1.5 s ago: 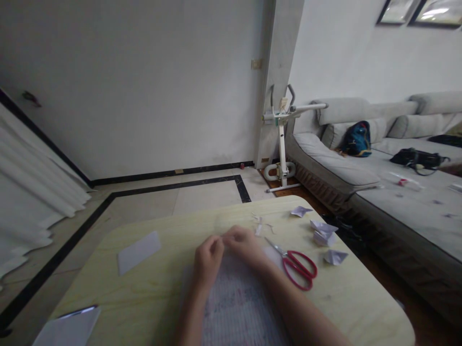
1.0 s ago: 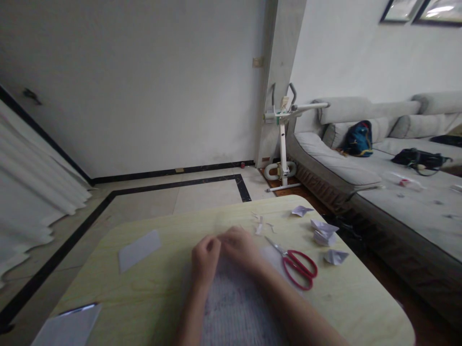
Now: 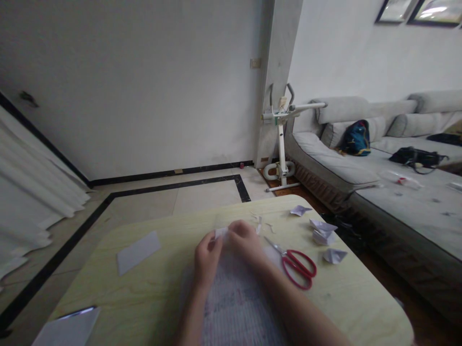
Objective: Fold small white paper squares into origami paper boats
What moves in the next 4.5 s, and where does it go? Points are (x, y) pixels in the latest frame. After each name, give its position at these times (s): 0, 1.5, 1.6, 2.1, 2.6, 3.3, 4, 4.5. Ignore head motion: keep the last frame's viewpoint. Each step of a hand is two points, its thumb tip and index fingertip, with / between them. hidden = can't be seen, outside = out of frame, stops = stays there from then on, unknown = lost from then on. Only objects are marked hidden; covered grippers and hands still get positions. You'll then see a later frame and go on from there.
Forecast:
left hand: (222, 236)/(222, 234) (223, 241)/(227, 233) (223, 241)/(228, 233) (221, 237)/(224, 231) (231, 244)/(230, 229) (223, 235)/(219, 225) (224, 236)/(226, 237) (226, 238)/(228, 244)

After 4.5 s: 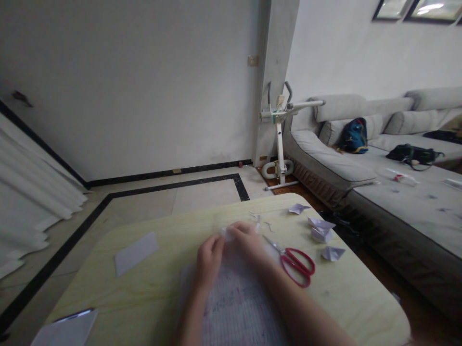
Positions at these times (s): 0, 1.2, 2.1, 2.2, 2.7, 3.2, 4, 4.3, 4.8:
left hand: (224, 237)/(227, 243) (218, 235)/(221, 247) (220, 236)/(214, 228) (223, 237)/(219, 226) (223, 238)/(225, 225) (226, 239)/(225, 229) (225, 240)/(229, 228) (225, 240)/(231, 229) (223, 238)/(223, 229)

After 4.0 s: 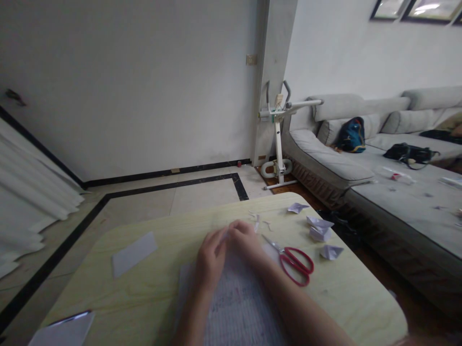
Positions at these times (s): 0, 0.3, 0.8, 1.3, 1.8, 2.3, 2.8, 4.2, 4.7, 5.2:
left hand: (224, 240)/(228, 228) (224, 240)/(230, 229) (222, 238)/(222, 229) (219, 234)/(220, 234) (229, 238)/(227, 231) (219, 234)/(221, 236) (217, 234)/(220, 235) (217, 237)/(221, 242) (216, 234)/(221, 237) (216, 233)/(219, 230)
right hand: (232, 232)/(230, 233) (233, 233)/(231, 233) (229, 230)/(227, 231) (226, 229)/(223, 232) (231, 225)/(230, 230) (229, 226)/(227, 225) (228, 230)/(228, 233) (224, 236)/(222, 236) (223, 237)/(221, 239) (226, 236)/(221, 230)

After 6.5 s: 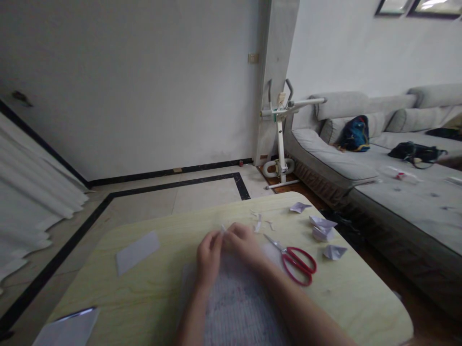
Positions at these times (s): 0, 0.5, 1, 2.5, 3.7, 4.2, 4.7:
small folded white paper: (223, 231) (230, 233) (227, 243) (224, 232) stops
left hand: (223, 234)/(225, 235) (229, 236)/(230, 241) (226, 240)/(226, 250) (225, 235)/(226, 237) (223, 235)/(223, 231) stops

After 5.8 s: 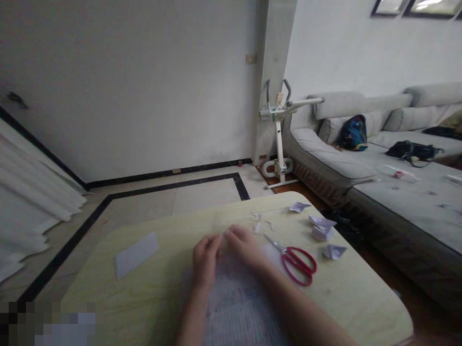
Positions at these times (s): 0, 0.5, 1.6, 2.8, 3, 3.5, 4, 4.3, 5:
left hand: (221, 235)/(220, 245) (219, 234)/(220, 243) (219, 236)/(220, 248) (221, 235)/(220, 252) (220, 236)/(220, 252) (219, 234)/(222, 250) (227, 240)/(227, 230) (224, 237)/(226, 228) (223, 235)/(223, 228)
right hand: (227, 232)/(229, 242) (227, 232)/(228, 242) (224, 235)/(227, 244) (225, 237)/(228, 248) (226, 238)/(231, 247) (231, 233)/(234, 243) (234, 231)/(237, 240) (227, 230)/(230, 240) (227, 231)/(227, 230)

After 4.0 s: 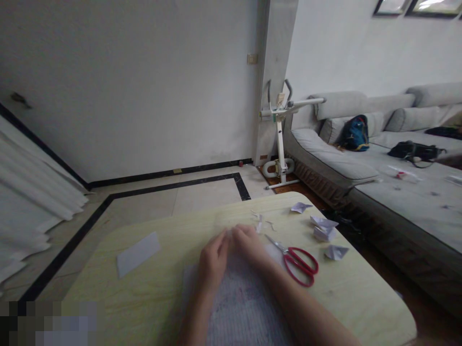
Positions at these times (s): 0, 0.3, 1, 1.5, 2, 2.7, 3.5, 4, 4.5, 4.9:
small folded white paper: (230, 234) (227, 232) (225, 231) (224, 231) (225, 231) (223, 235) (223, 231) (224, 230) (211, 232) (201, 234)
left hand: (228, 241)/(228, 230) (225, 238)/(226, 229) (224, 235)/(224, 228) (219, 237)/(222, 230) (219, 238)/(221, 229) (216, 237)/(220, 231) (223, 236)/(220, 227) (224, 234)/(224, 230) unknown
right hand: (234, 232)/(238, 241) (228, 231)/(231, 240) (227, 232)/(227, 230) (227, 235)/(226, 233) (226, 238)/(224, 229) (227, 238)/(221, 235) (226, 233)/(224, 235) (229, 228)/(227, 228) (148, 256)/(155, 245) (80, 327)/(112, 306)

